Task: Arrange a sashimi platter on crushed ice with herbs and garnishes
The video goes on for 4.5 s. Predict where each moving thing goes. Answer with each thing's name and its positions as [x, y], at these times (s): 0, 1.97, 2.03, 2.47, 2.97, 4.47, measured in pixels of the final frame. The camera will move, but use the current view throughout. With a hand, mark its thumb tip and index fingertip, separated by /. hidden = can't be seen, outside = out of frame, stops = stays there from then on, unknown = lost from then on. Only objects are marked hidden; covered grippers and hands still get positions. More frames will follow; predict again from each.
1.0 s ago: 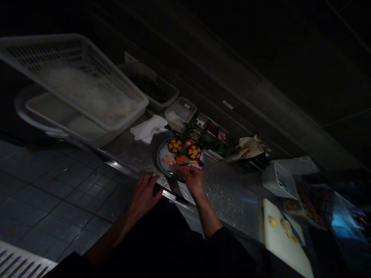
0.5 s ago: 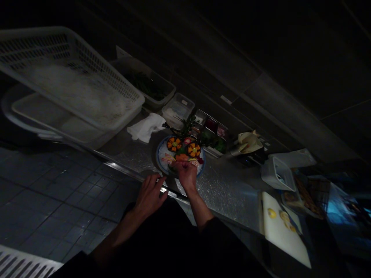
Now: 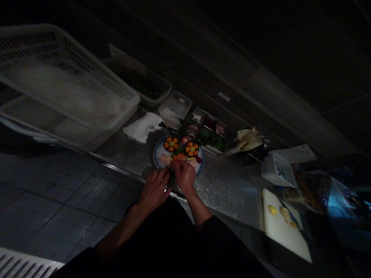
long kitchen knife: [293, 217] [293, 217] [293, 217] [293, 217] [293, 217] [296, 249]
small green lime: hidden hidden hidden hidden [265, 244] [295, 220]
right hand: [176, 162]/[174, 164] [199, 120]/[200, 120] [200, 119]/[201, 118] [240, 143]/[237, 138] [271, 256]/[267, 236] outside/[315, 267]

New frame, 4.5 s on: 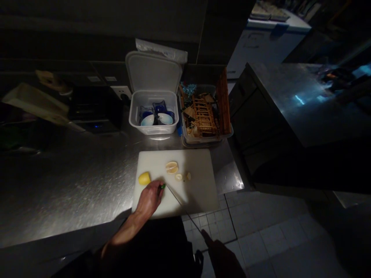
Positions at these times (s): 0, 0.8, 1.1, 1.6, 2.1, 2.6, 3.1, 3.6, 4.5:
long kitchen knife: [188, 215] [196, 212] [189, 211] [187, 209] [181, 206] [191, 189] [172, 176] [67, 217] hidden
small green lime: [162, 186] [163, 186] [164, 187] [164, 188] [163, 189] [159, 192] hidden hidden outside
left hand: [161, 188]/[163, 188] [161, 188]/[164, 185] [163, 190]/[165, 187] [164, 191]/[164, 188] [163, 190]/[163, 189] [160, 188]/[155, 167] [160, 190]/[166, 188] [8, 246]/[16, 237] outside
right hand: [209, 256]/[201, 233] [224, 249]/[212, 230] [220, 242]/[204, 223] [221, 239]/[205, 221] [212, 234]/[194, 215] [227, 208]/[219, 198] [198, 183]/[196, 177] [14, 240]/[42, 224] outside

